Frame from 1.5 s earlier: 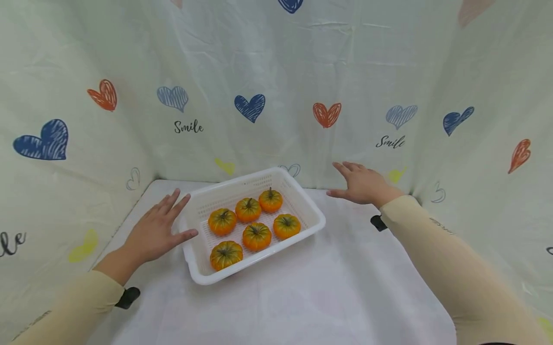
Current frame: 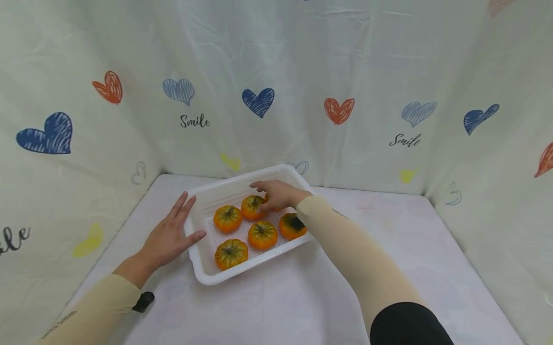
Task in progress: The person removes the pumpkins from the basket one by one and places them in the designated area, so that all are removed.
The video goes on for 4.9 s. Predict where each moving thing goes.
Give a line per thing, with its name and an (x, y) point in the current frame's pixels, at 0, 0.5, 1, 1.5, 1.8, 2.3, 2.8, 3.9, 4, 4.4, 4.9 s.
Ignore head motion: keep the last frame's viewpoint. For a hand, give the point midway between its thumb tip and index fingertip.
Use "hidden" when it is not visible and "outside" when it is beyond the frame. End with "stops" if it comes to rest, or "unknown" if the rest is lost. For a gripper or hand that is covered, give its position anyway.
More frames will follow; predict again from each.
small orange pumpkin: (253, 208) (253, 209) (252, 212) (254, 215) (254, 215) (253, 216) (270, 194) (351, 204) (350, 206) (341, 208) (340, 208)
right hand: (250, 200) (247, 209) (246, 213) (246, 215) (246, 215) (248, 216) (265, 195) (348, 203) (345, 204) (337, 205) (337, 204)

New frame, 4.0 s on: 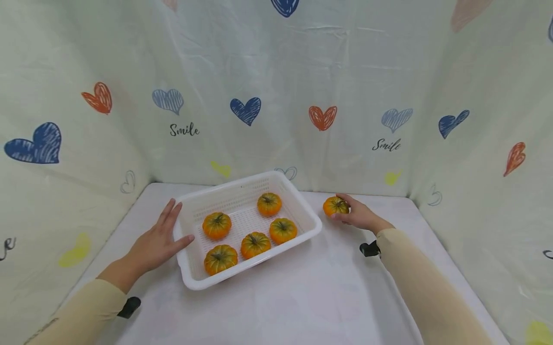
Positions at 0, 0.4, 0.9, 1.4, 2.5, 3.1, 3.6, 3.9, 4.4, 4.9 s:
right hand: (333, 207) (325, 208) (325, 208) (326, 207) (337, 212) (345, 191) (289, 172) (245, 181) (216, 212) (209, 226)

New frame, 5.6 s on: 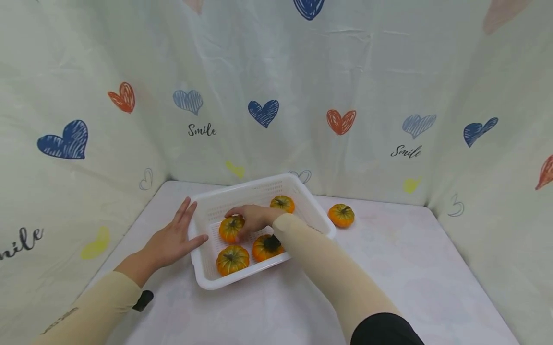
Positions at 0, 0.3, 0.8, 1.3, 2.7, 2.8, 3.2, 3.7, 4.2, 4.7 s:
small orange pumpkin: (232, 230) (239, 224) (259, 207) (288, 198) (367, 209) (368, 211) (371, 216) stops
right hand: (226, 231) (232, 225) (251, 207) (282, 197) (365, 208) (367, 209) (369, 215) stops

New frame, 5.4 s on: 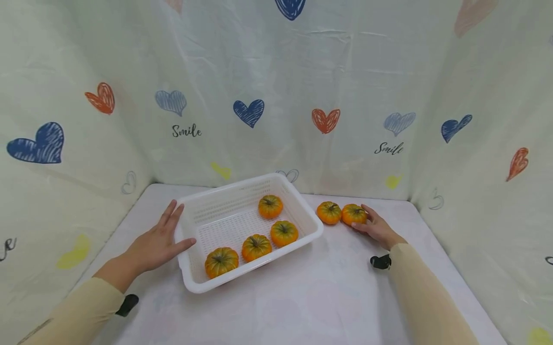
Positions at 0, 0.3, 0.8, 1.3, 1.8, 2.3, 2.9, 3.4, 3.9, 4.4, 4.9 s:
small orange pumpkin: (270, 206) (270, 206) (270, 206) (270, 206) (270, 206) (264, 211) (261, 212) (260, 213) (262, 207) (262, 196) (276, 188)

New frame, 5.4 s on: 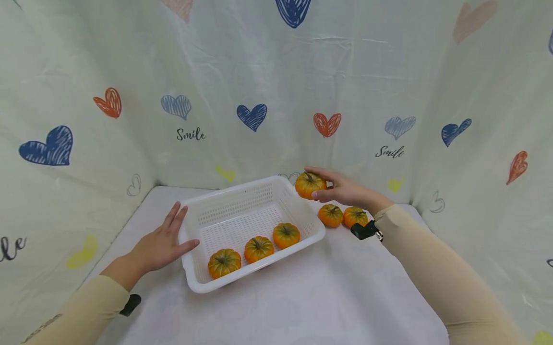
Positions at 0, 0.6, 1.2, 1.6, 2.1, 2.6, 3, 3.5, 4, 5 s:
small orange pumpkin: (310, 185) (345, 200) (372, 210) (385, 213) (382, 223) stops
right hand: (306, 183) (343, 199) (369, 207) (384, 212) (381, 221) stops

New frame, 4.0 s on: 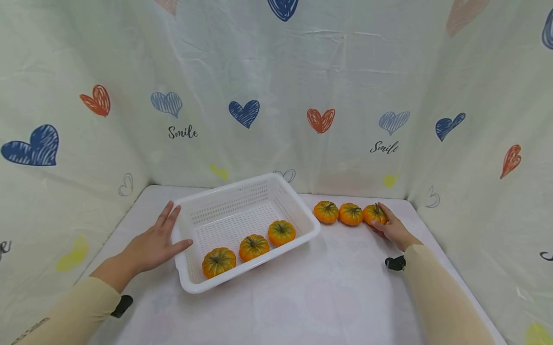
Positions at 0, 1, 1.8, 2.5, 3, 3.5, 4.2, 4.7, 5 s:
right hand: (375, 213) (377, 214) (378, 214) (383, 221) (390, 208) (318, 170) (220, 228) (225, 236) (220, 234)

